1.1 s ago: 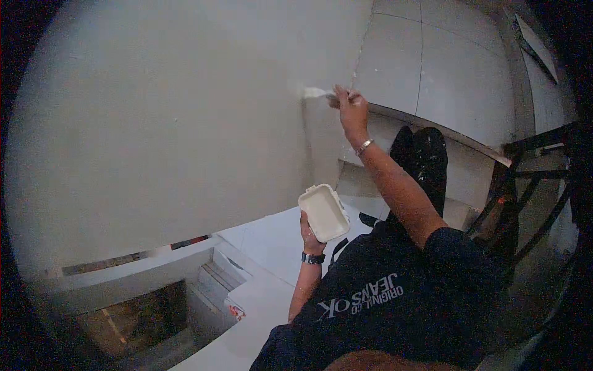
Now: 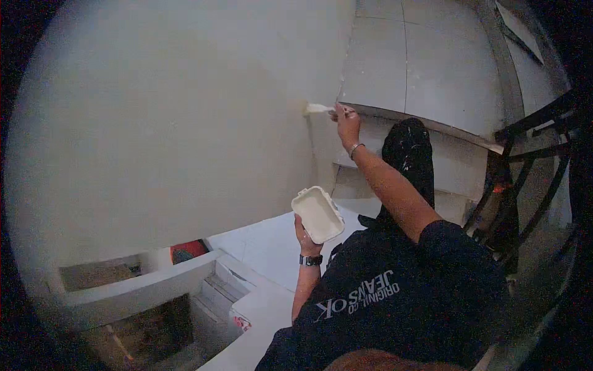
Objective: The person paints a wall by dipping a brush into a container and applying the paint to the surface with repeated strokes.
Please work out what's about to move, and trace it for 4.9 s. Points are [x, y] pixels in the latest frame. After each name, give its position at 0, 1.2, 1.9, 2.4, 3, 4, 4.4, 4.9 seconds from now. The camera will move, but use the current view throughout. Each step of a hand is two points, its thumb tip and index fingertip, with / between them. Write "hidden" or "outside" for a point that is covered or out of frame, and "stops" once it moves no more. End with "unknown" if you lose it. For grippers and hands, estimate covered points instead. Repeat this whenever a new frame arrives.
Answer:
paint brush: [324, 109] [330, 168] [320, 197] [346, 182] [325, 103] [333, 113] [308, 89] [338, 120]
right hand: [335, 104]/[334, 109] [349, 170]/[348, 166] [342, 198]/[336, 190] [373, 186]/[364, 190] [339, 100]/[337, 106] [344, 112]/[344, 114] [324, 79]/[320, 85] [348, 118]/[346, 122]

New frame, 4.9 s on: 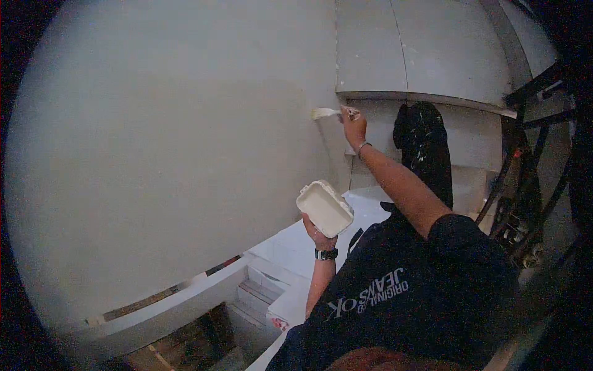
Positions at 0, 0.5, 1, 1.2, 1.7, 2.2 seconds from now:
paint brush: [333, 112] [307, 97] [334, 112] [316, 101] [336, 110] [315, 97]
right hand: [342, 108]/[341, 112] [329, 91]/[323, 93] [336, 107]/[337, 113] [329, 94]/[325, 100] [340, 104]/[342, 111] [333, 92]/[329, 94]

